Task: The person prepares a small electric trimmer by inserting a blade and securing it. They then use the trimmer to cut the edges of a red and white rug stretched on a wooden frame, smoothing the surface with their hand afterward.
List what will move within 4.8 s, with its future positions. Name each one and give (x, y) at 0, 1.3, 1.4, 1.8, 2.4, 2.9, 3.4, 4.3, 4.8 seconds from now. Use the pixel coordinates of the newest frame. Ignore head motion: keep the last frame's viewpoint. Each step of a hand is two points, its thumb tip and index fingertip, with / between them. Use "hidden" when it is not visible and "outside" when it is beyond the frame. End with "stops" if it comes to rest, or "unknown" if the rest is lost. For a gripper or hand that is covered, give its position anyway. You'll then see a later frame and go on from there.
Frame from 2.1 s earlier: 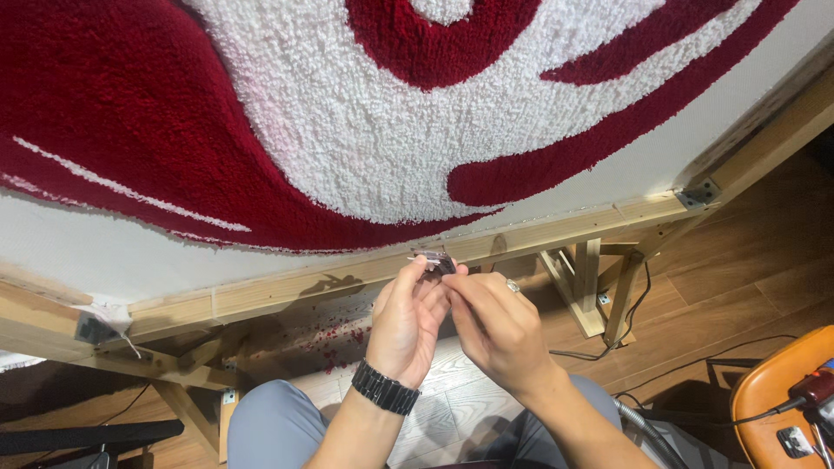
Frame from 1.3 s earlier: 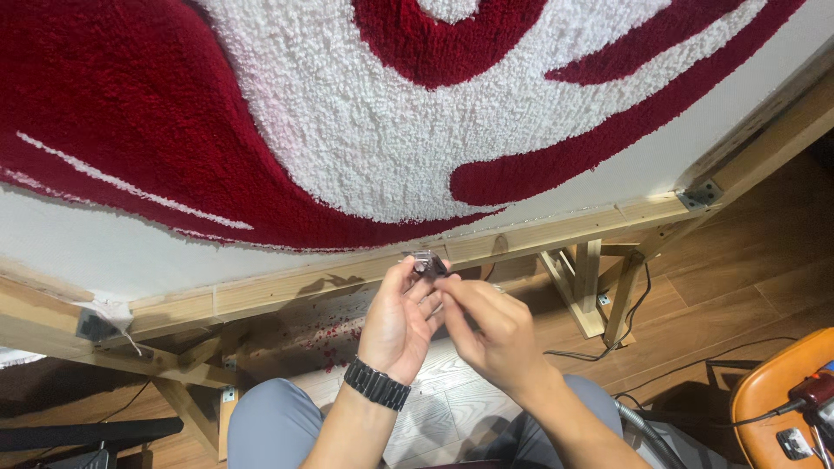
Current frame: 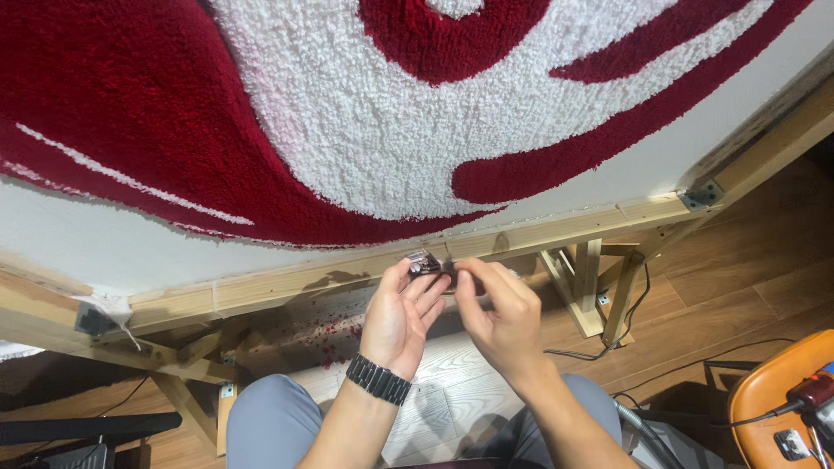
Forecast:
detachable trimmer blade head: (424, 263) (409, 276) (401, 284) (382, 291) (358, 294) (349, 296) (355, 295) (368, 305) (389, 305)
small black cleaning brush: (450, 266) (408, 301) (403, 310) (384, 328) (368, 328) (367, 323) (361, 321) (378, 336) (423, 308)
left hand: (407, 257)/(424, 262) (390, 274)/(404, 276) (380, 280)/(396, 283) (358, 289)/(388, 283) (354, 310)/(352, 270) (342, 316)/(340, 270) (352, 310)/(344, 269) (372, 320)/(350, 272) (382, 308)/(384, 279)
right hand: (462, 274)/(453, 267) (427, 315)/(409, 309) (420, 321)/(406, 317) (406, 335)/(389, 330) (392, 343)/(374, 335) (394, 342)/(375, 334) (385, 332)/(367, 325) (399, 345)/(381, 345) (450, 320)/(439, 309)

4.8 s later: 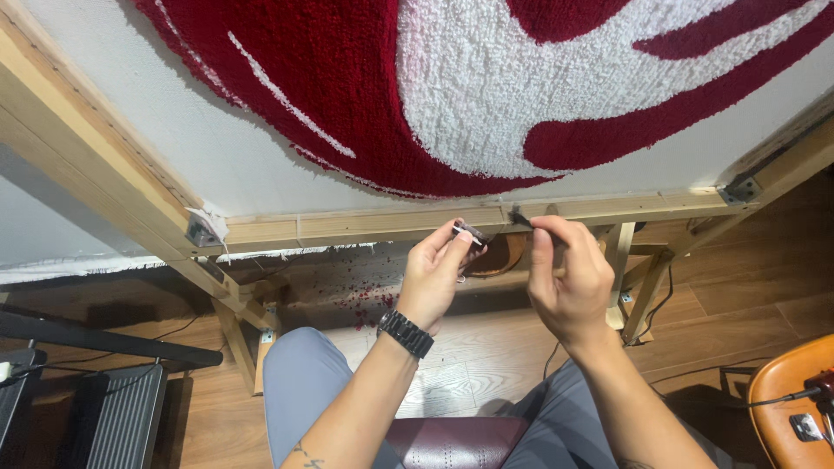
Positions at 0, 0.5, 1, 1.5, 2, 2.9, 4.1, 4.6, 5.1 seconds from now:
detachable trimmer blade head: (469, 236) (478, 246) (478, 242) (482, 243) (489, 246) (492, 250) (501, 248) (495, 247) (493, 249)
small black cleaning brush: (521, 219) hidden hidden hidden hidden (531, 276) (541, 279) hidden hidden
left hand: (468, 234)/(463, 217) (473, 238)/(481, 234) (478, 241)/(481, 235) (487, 237)/(488, 232) (486, 236)/(488, 231) (487, 240)/(489, 233) (495, 244)/(493, 221) (487, 249)/(483, 222) (484, 252)/(489, 234)
right hand: (544, 229)/(535, 219) (534, 240)/(519, 246) (490, 257)/(488, 249) (496, 258)/(491, 245) (500, 256)/(501, 240) (505, 258)/(499, 251) (515, 257)/(511, 251) (511, 265)/(509, 253) (509, 268)/(506, 260)

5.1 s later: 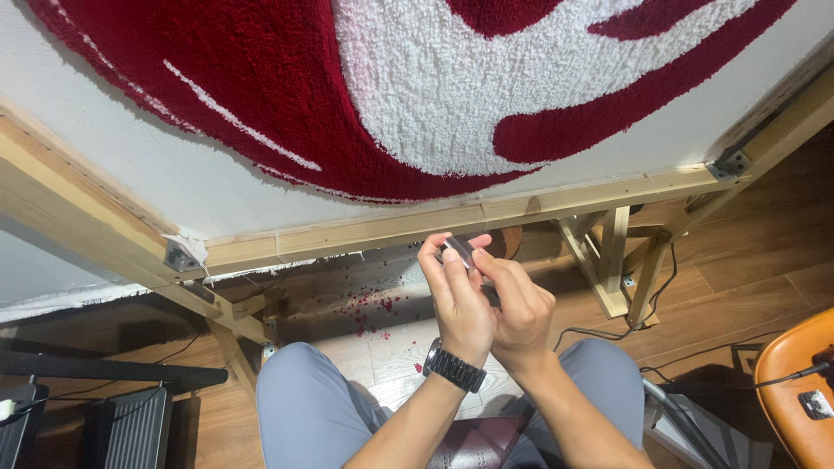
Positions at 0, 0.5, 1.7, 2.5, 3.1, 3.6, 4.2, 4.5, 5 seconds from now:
detachable trimmer blade head: (457, 251) (460, 250) (475, 248) (480, 254) (480, 254) (470, 258) (482, 268) (480, 259) (473, 263)
left hand: (448, 254)/(454, 236) (451, 250)/(448, 239) (477, 246)/(481, 234) (465, 255)/(478, 244) (467, 251)/(482, 246) (462, 257)/(480, 251) (468, 256)/(487, 255) (470, 273)/(482, 260) (464, 266)/(470, 245)
right hand: (474, 269)/(471, 262) (478, 265)/(476, 256) (496, 251)/(487, 252) (504, 244)/(498, 229) (504, 244)/(502, 232) (487, 275)/(475, 253) (487, 280)/(484, 242) (494, 272)/(491, 233) (521, 267)/(504, 260)

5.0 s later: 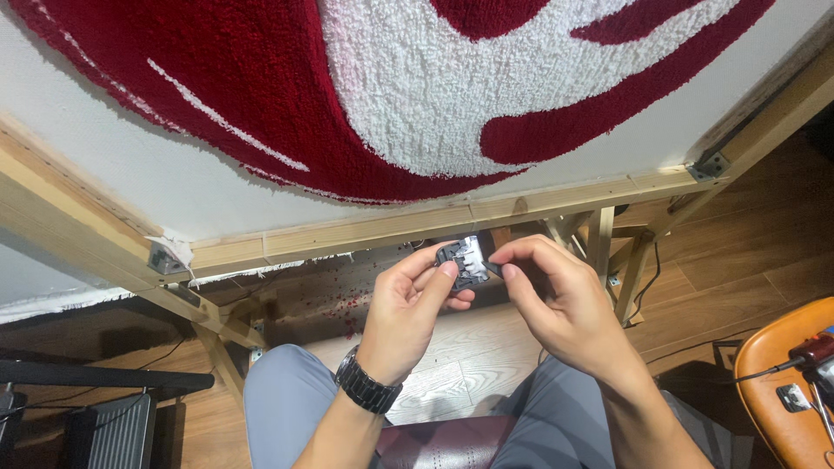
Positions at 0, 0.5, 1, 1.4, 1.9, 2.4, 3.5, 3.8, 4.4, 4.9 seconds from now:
detachable trimmer blade head: (463, 263) (448, 259) (440, 260) (447, 271) (456, 286) (464, 291) (465, 285) (462, 280) (464, 267) (463, 268)
small black cleaning brush: (493, 267) (488, 268) (483, 269) (481, 260) (504, 270) (520, 272) (511, 272) (515, 273) (521, 274) (513, 271)
left hand: (453, 266)/(460, 245) (454, 261)/(449, 250) (437, 252)/(451, 248) (443, 259)/(454, 248) (453, 275)/(460, 265) (465, 287)/(466, 272) (461, 281)/(463, 264) (459, 275)/(460, 258) (455, 275)/(469, 247) (458, 276)/(462, 252)
right hand: (509, 266)/(492, 260) (488, 281)/(475, 268) (480, 281)/(475, 258) (486, 272)/(479, 252) (486, 278)/(473, 270) (495, 274)/(487, 276) (495, 278)/(494, 280) (484, 289)/(498, 293) (480, 276)/(489, 271) (484, 276)/(482, 260)

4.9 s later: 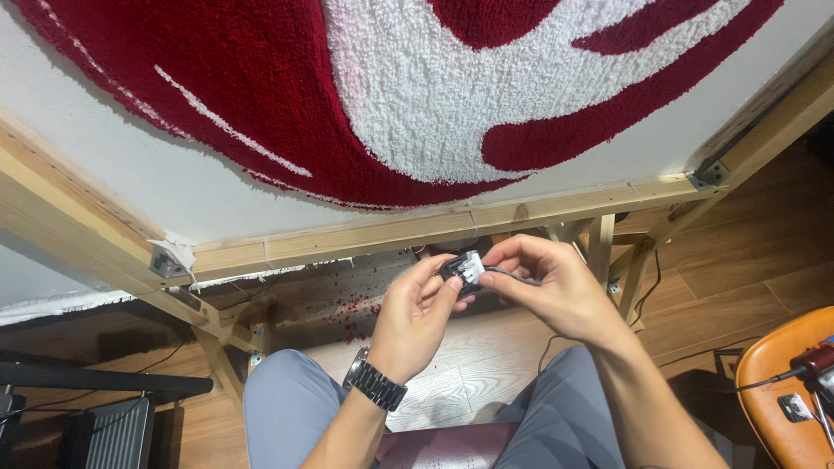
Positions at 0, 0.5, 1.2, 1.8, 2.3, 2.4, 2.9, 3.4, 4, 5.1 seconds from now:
detachable trimmer blade head: (464, 272) (465, 272) (460, 259) (458, 256) (462, 253) (465, 254) (481, 264) (485, 277) (464, 273) (423, 251)
small black cleaning brush: (513, 276) (511, 272) (506, 270) (503, 271) (505, 271) (507, 274) (521, 297) (531, 316) hidden (481, 234)
left hand: (459, 281)/(462, 257) (463, 281)/(461, 257) (452, 268)/(453, 245) (449, 275)/(451, 249) (450, 273)/(450, 247) (451, 274)/(454, 249) (460, 287)/(464, 260) (462, 295)/(468, 271) (479, 287)/(454, 261) (420, 254)/(420, 237)
right hand: (485, 281)/(483, 265) (483, 279)/(485, 264) (471, 270)/(474, 258) (466, 268)/(466, 260) (470, 268)/(477, 256) (474, 268)/(479, 256) (488, 278)/(498, 270) (498, 290)/(509, 284) (481, 290)/(485, 276) (474, 247)/(478, 216)

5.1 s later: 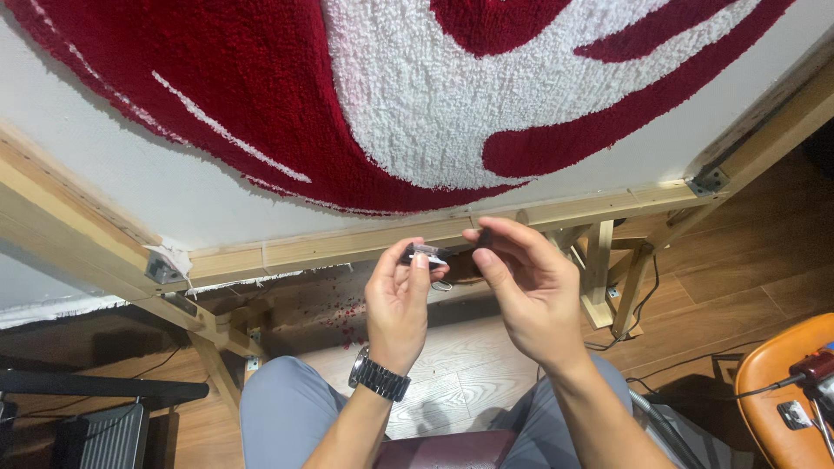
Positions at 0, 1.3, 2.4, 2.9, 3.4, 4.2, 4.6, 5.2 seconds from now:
small black cleaning brush: (483, 240) (440, 256) (437, 264) (447, 264) (435, 263) (441, 261) (441, 261) (452, 255)
left hand: (422, 259)/(422, 242) (424, 266)/(409, 234) (421, 272)/(403, 240) (422, 275)/(408, 243) (394, 246)/(424, 246) (403, 247)/(426, 255) (407, 248)/(430, 255) (411, 246)/(436, 253)
right hand: (477, 254)/(481, 222) (455, 271)/(445, 267) (454, 284)/(439, 273) (465, 277)/(450, 270) (454, 283)/(449, 276) (453, 264)/(448, 256) (457, 261)/(453, 253) (465, 256)/(461, 252)

